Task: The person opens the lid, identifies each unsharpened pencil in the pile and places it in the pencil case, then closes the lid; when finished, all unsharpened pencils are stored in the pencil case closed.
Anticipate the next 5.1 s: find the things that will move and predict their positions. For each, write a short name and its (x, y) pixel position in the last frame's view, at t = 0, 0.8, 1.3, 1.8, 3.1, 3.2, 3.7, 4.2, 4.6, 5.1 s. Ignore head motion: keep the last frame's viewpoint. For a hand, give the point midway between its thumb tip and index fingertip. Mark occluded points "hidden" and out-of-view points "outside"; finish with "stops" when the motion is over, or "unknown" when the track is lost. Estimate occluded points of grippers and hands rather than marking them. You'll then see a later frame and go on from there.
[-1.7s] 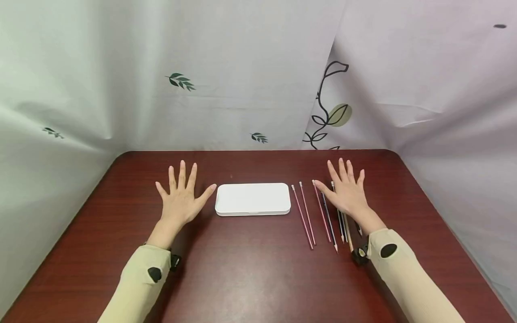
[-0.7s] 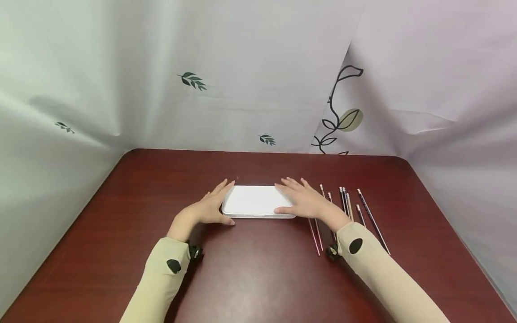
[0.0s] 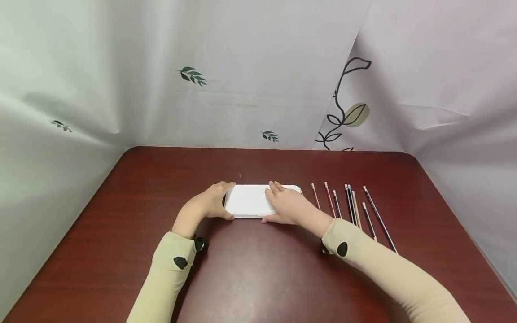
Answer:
white plastic pencil case: (262, 201) (264, 202) (264, 202) (264, 202) (264, 200) (264, 200) (261, 201) (263, 200) (262, 200) (264, 191)
right hand: (262, 209) (253, 208) (251, 212) (252, 213) (249, 210) (249, 210) (255, 210) (278, 200) (278, 187) (281, 156)

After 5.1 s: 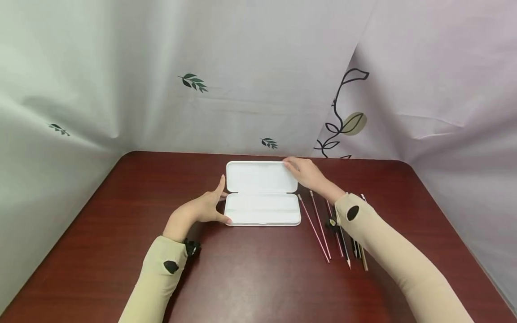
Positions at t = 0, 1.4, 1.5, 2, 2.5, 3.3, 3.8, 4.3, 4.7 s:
red striped unsharpened pencil: (313, 227) (313, 227) (313, 227) (314, 226) (312, 225) (314, 183) (296, 174) (277, 186) (265, 196)
left hand: (223, 200) (227, 210) stops
right hand: (281, 162) (307, 209) (307, 216) (305, 226) (306, 223) (309, 181) (291, 176) (280, 195) (274, 204)

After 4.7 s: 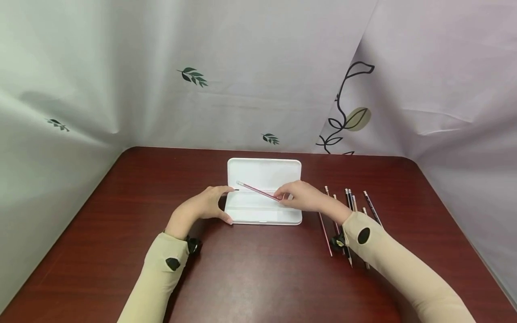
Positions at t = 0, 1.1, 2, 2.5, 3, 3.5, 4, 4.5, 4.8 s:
red striped unsharpened pencil: (266, 194) (264, 206) stops
red striped unsharpened pencil: (322, 222) (322, 222) (322, 222) (317, 223) (317, 223) (313, 198) (304, 171) (283, 178) (274, 186)
right hand: (274, 202) (281, 209) (321, 217) (315, 231) (316, 231) (310, 206) (298, 178) (281, 185) (275, 192)

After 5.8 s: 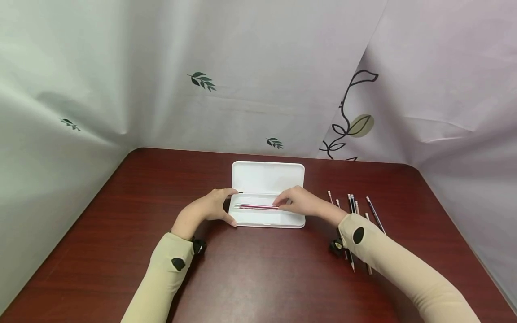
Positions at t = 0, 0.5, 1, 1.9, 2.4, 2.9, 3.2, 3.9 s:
red striped unsharpened pencil: (338, 224) (338, 224) (338, 224) (336, 224) (333, 226) (333, 224) (330, 207) (308, 174)
right hand: (273, 210) (287, 208) (319, 210) (334, 224) (329, 226) (328, 222) (327, 207) (302, 177)

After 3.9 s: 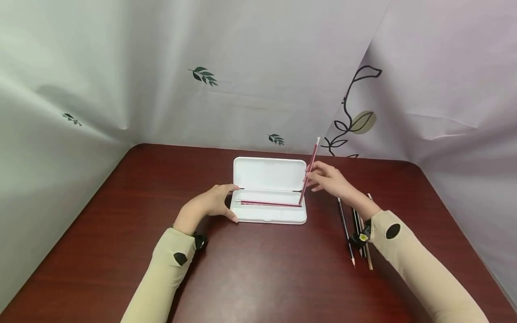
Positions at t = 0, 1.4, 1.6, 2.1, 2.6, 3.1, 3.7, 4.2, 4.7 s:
red striped unsharpened pencil: (309, 171) (267, 196) (267, 198) stops
right hand: (303, 174) (273, 203) (272, 204) (280, 203) (307, 207) (335, 217) (357, 226) (355, 226) (354, 220)

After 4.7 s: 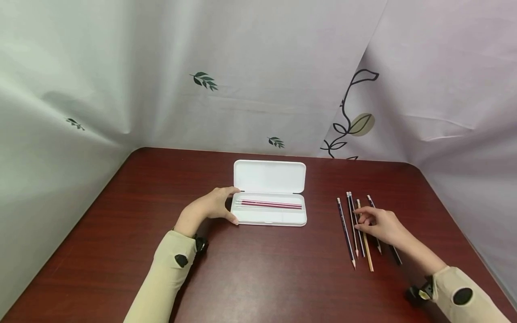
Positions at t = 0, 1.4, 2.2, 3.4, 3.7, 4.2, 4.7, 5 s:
dark blue striped unsharpened pencil: (358, 223) (357, 205) (334, 173) (278, 187) (269, 198) stops
right hand: (354, 221) (354, 205) (330, 175) (279, 194) (280, 203) (286, 204) (291, 199) (302, 192)

